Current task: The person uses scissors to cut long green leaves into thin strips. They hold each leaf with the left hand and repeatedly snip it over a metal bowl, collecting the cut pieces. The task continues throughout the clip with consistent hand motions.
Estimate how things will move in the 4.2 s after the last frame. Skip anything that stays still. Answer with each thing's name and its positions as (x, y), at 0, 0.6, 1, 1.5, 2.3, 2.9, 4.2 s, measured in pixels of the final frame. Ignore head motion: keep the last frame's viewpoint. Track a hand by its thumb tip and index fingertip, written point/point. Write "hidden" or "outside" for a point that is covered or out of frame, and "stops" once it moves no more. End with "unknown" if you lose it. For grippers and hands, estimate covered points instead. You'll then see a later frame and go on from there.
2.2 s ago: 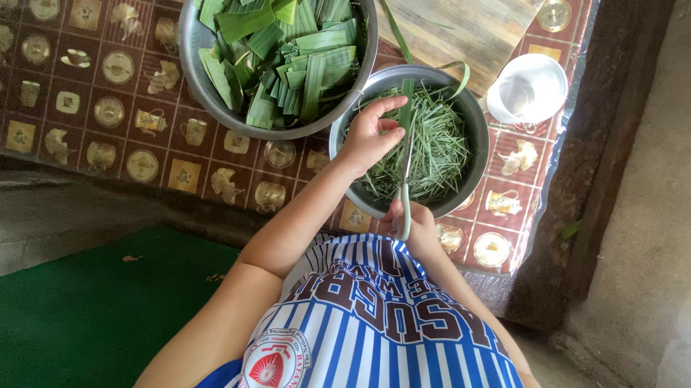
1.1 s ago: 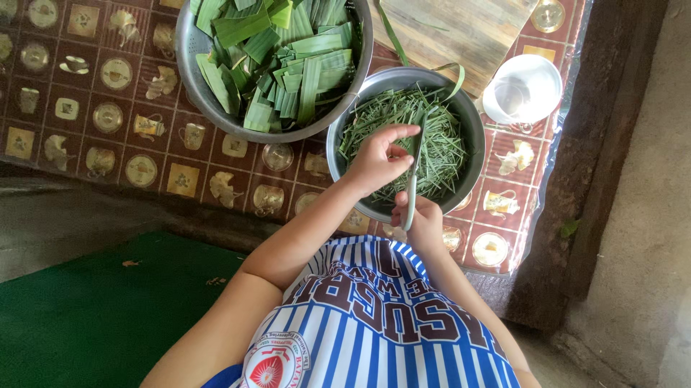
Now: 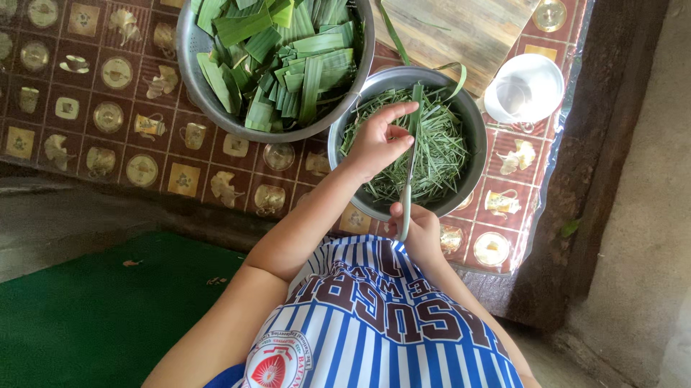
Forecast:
scissors with pale handles: (408, 183) (419, 168) (410, 181) stops
narrow dark green leaf piece: (416, 110) (424, 135) (409, 111) (413, 113) (411, 127) (407, 109) (417, 133)
left hand: (412, 142)/(418, 105) (415, 165)/(423, 132) (406, 140)/(408, 106) (409, 140)/(413, 108) (406, 144)/(411, 113) (406, 136)/(407, 101) (411, 142)/(391, 115)
right hand: (394, 204)/(392, 224) (407, 187)/(400, 204) (399, 197)/(394, 216) (394, 203)/(392, 223) (403, 198)/(395, 217) (393, 205)/(391, 224) (396, 201)/(393, 222)

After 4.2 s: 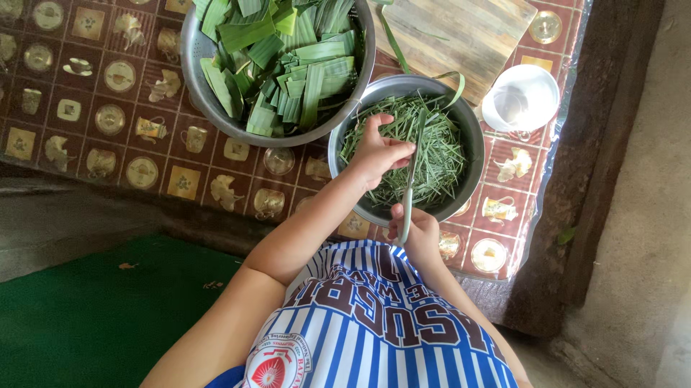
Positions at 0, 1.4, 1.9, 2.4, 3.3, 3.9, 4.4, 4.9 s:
scissors with pale handles: (409, 186) (430, 166) (408, 186) (393, 192) (392, 181) (405, 185) (406, 187) (363, 160)
broad green leaf piece: (312, 96) (312, 96) (310, 86) (345, 92) (348, 131) (374, 143) (374, 139) (354, 131)
left hand: (410, 147)/(391, 121) (397, 167)/(386, 141) (318, 105)/(309, 80) (347, 91)/(343, 85) (352, 134)/(341, 125) (383, 146)/(369, 128) (365, 137)/(369, 125) (352, 132)/(347, 121)
right hand: (395, 205)/(392, 226) (419, 185)/(406, 203) (390, 212)/(384, 208) (385, 219)/(373, 227) (391, 201)/(371, 219) (396, 201)/(383, 222) (401, 202)/(380, 219) (357, 178)/(352, 202)

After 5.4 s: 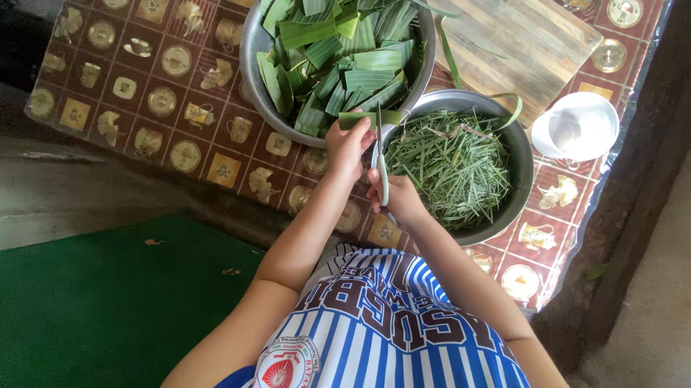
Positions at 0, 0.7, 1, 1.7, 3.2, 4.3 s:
scissors with pale handles: (380, 153) (441, 201) (448, 207) (453, 203) (446, 207) (447, 205)
broad green leaf piece: (371, 120) (446, 143) (459, 149) (462, 165) (458, 146) (456, 151)
left hand: (366, 120)/(360, 110) (449, 164)/(446, 121) (459, 169)/(455, 124) (458, 183)/(455, 143) (455, 165)/(458, 154) (450, 167)/(454, 154)
right hand: (373, 170)/(371, 197) (430, 225)/(412, 235) (436, 230)/(418, 242) (438, 222)/(423, 239) (437, 235)/(416, 241) (438, 231)/(415, 236)

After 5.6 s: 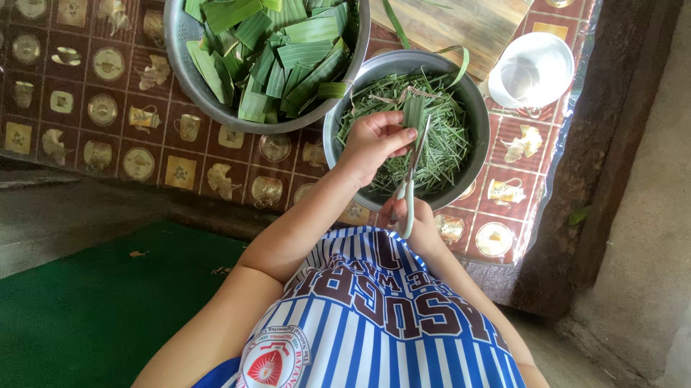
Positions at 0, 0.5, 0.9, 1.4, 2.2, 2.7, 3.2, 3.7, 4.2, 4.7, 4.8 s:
broad green leaf piece: (412, 113) (417, 124) (415, 121) (412, 116) (409, 109) (412, 114) (408, 128) (399, 106) (403, 105) (413, 127) (414, 125)
left hand: (411, 133)/(413, 118) (414, 142)/(414, 129) (412, 140)/(414, 127) (410, 137)/(411, 121) (407, 130)/(408, 116) (410, 136)/(411, 120) (406, 149)/(408, 136) (400, 124)/(401, 114) (404, 123)/(405, 110) (412, 145)/(413, 131) (410, 145)/(412, 131)
right hand: (401, 204)/(385, 213) (399, 198)/(387, 215) (406, 198)/(388, 211) (396, 201)/(384, 220) (397, 200)/(386, 211) (393, 199)/(384, 219) (402, 191)/(403, 208) (402, 202)/(399, 221) (399, 200)/(397, 221) (403, 186)/(400, 206) (404, 184)/(402, 204)

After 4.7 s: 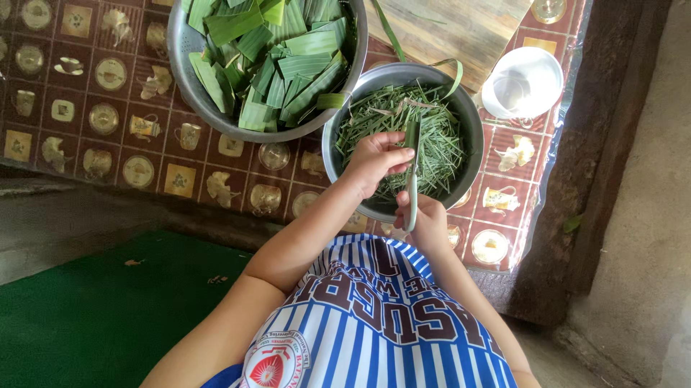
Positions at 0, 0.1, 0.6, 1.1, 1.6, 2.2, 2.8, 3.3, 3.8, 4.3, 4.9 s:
scissors with pale handles: (413, 172) (414, 171) (407, 185) (403, 186) (413, 171) (405, 184) (415, 175) (407, 185) stops
broad green leaf piece: (412, 135) (413, 133) (399, 113) (399, 116) (410, 129) (402, 114) (413, 134) (407, 118) (413, 126) (408, 126) (415, 136)
left hand: (411, 152)/(412, 139) (409, 152)/(411, 139) (399, 130)/(400, 118) (400, 135)/(401, 124) (405, 148)/(408, 134) (399, 132)/(400, 119) (408, 151)/(410, 138) (402, 136)/(403, 122) (408, 146)/(409, 127) (401, 144)/(404, 132) (406, 155)/(408, 140)
right hand: (402, 193)/(399, 213) (403, 191)/(401, 211) (397, 205)/(395, 223) (392, 206)/(392, 227) (402, 191)/(398, 209) (393, 204)/(391, 222) (403, 196)/(400, 215) (396, 204)/(391, 221) (397, 201)/(394, 216) (397, 203)/(387, 212) (394, 200)/(388, 219)

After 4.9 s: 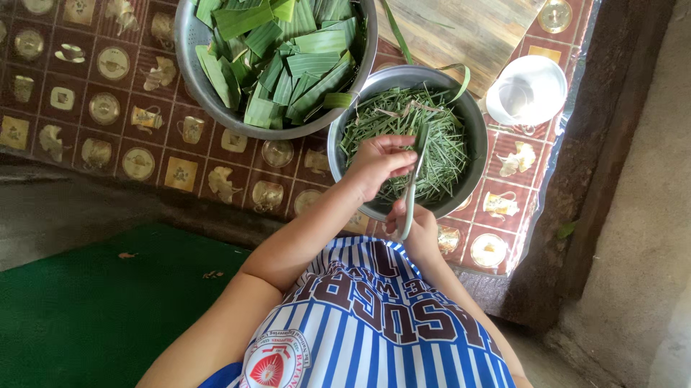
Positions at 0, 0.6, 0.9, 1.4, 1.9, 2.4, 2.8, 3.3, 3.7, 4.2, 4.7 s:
broad green leaf piece: (421, 138) (418, 129) (418, 132) (420, 138) (418, 129) (419, 132) (423, 140) (412, 125) (414, 126) (424, 141) (417, 126)

